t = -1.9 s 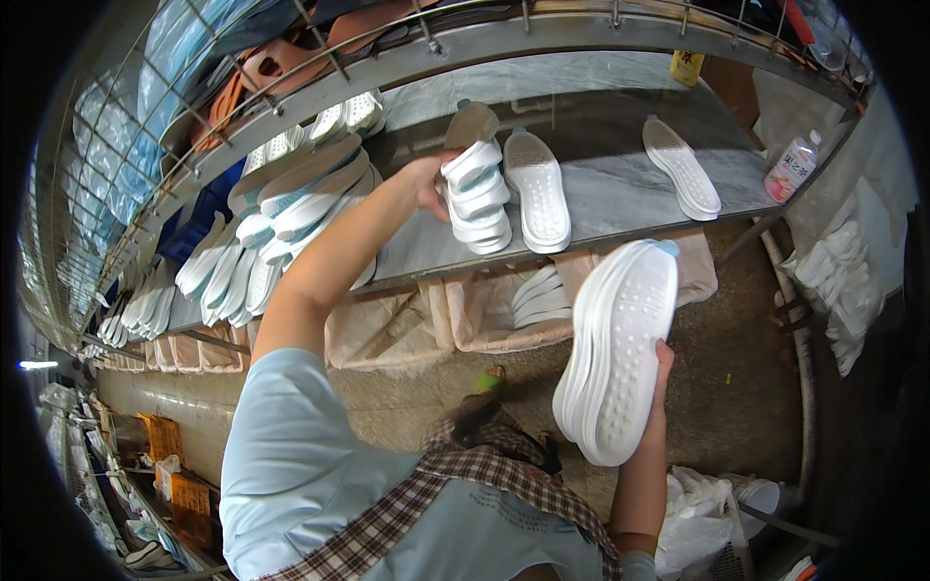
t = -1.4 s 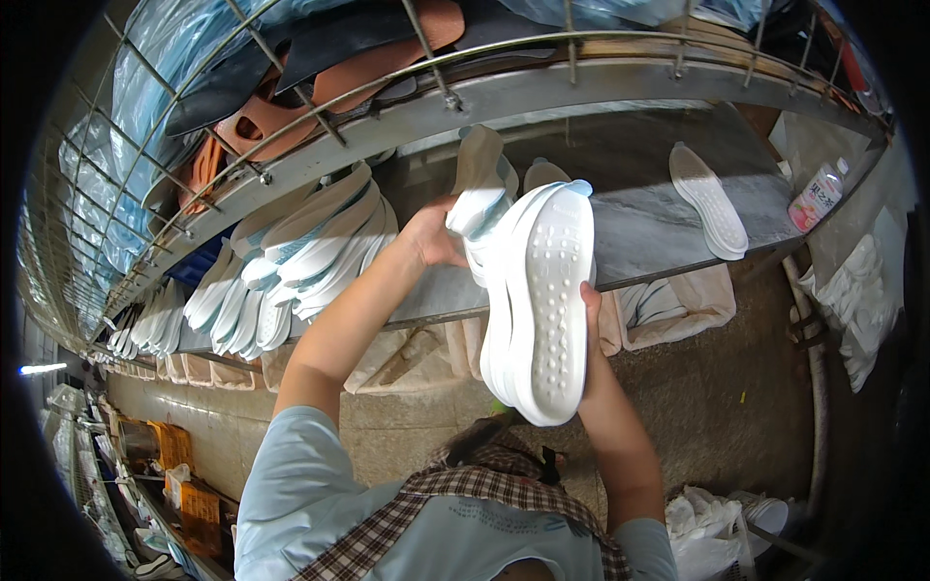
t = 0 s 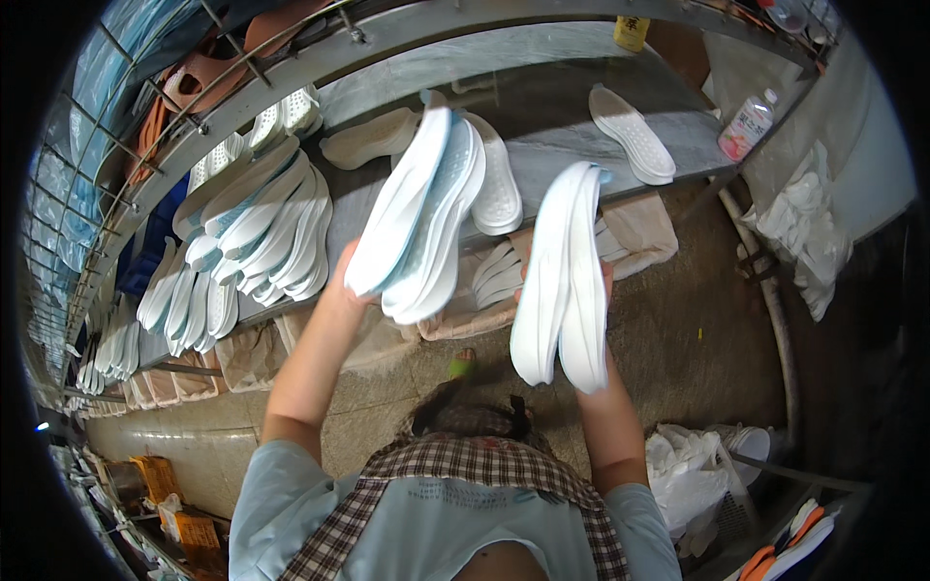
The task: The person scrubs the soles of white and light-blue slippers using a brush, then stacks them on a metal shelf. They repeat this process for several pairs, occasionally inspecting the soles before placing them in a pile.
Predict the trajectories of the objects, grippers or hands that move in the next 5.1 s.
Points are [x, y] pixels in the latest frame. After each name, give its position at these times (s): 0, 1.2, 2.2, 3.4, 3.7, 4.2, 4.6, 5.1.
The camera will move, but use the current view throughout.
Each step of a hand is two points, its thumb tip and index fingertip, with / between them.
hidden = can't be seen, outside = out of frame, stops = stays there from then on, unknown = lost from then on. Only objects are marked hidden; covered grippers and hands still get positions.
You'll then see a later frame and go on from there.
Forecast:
stack of white and light-blue soles: [562, 276] [631, 353] [583, 391] [558, 350] [568, 349] [580, 361] [557, 390] [448, 428]
small stack of white and light-blue soles: [417, 211] [464, 329] [466, 338] hidden hidden hidden hidden hidden
white sole with light-blue tread: [369, 139] [369, 139] [369, 139] [369, 139] [370, 138] [387, 255] [375, 394] [263, 496]
left hand: [384, 223]/[405, 202] [448, 339]/[509, 318] [477, 341]/[534, 338] [435, 239]/[407, 210] [366, 129]/[368, 139] [368, 265]/[422, 262] [370, 392]/[428, 407] [274, 492]/[314, 491]
right hand: [604, 259]/[547, 236] [692, 338]/[638, 304] [621, 388]/[581, 366] [575, 346]/[544, 337] [576, 350]/[548, 345] [592, 366]/[565, 357] [576, 385]/[551, 373] [447, 428]/[442, 412]

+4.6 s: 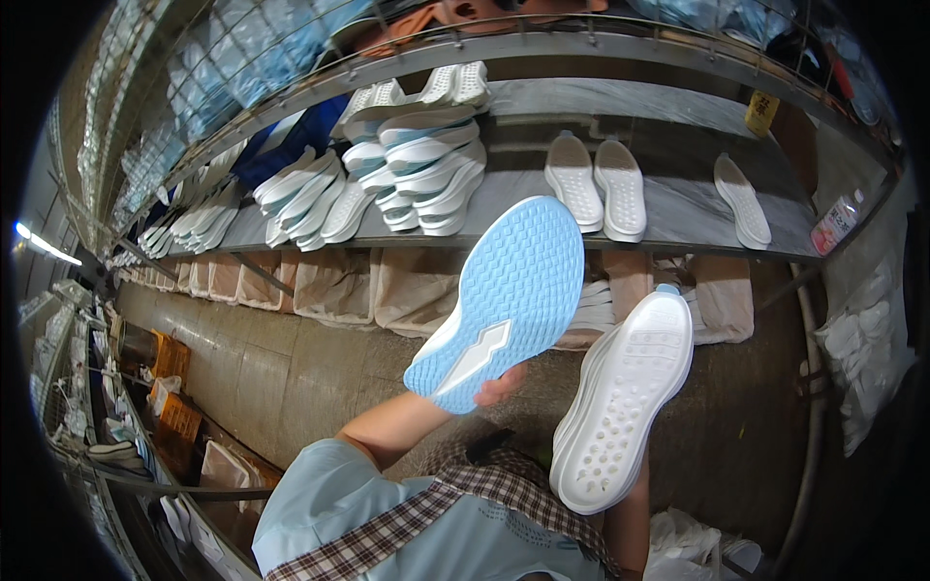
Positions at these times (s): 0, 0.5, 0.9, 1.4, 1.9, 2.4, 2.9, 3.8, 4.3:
stack of white and light-blue soles: [620, 401] [513, 398] [333, 412] [260, 388] [222, 354] [192, 349] [161, 349] [123, 346] [111, 335]
white sole with light-blue tread: [501, 302] [307, 371] [289, 423] hidden hidden hidden hidden hidden hidden
left hand: [482, 316]/[531, 342] [327, 378]/[372, 390] [291, 426]/[296, 395] [231, 386]/[237, 377] [195, 371]/[190, 363] [180, 372]/[186, 363] [152, 362]/[160, 364] [124, 351]/[127, 354] [112, 341]/[111, 345]
right hand: [641, 398]/[619, 386] [516, 393]/[512, 383] [352, 390]/[372, 370] [272, 355]/[277, 360] [222, 353]/[230, 368] [188, 361]/[195, 372] [169, 312]/[173, 329] [141, 322]/[145, 326] [148, 308]/[150, 309]

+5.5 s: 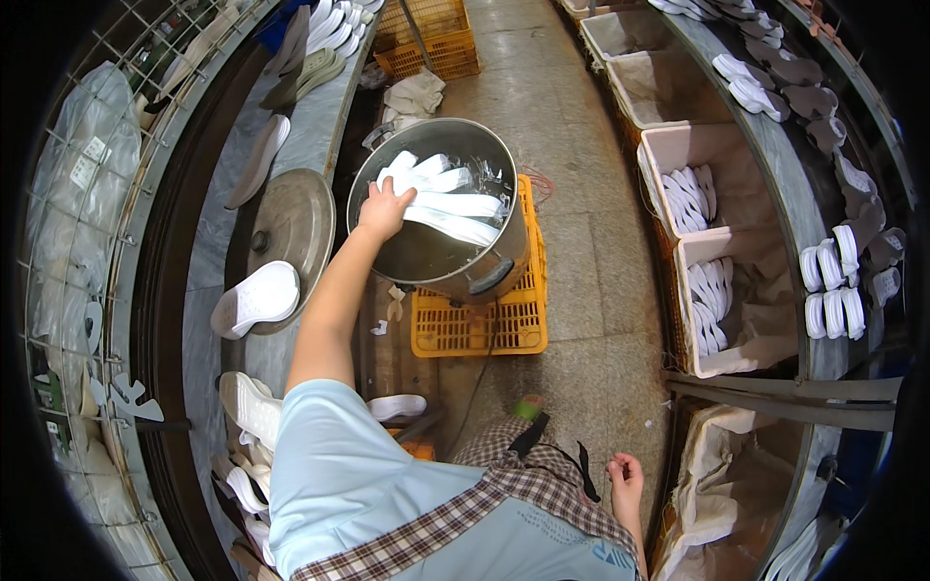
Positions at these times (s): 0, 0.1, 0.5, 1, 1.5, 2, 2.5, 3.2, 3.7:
stack of white and light-blue soles: [439, 199] [441, 198] [444, 193] [426, 188] [422, 155] [685, 334] outside outside hidden
left hand: [393, 212]/[411, 192] [396, 208]/[414, 192] [396, 204]/[414, 184] [367, 209]/[369, 179] [378, 195]/[369, 174] [639, 359]/[637, 328] outside outside unknown
right hand: [612, 464]/[615, 457] [612, 465]/[616, 459] [605, 472]/[610, 466] [602, 469]/[606, 463] [600, 470]/[605, 464] [596, 542]/[603, 537] outside outside outside

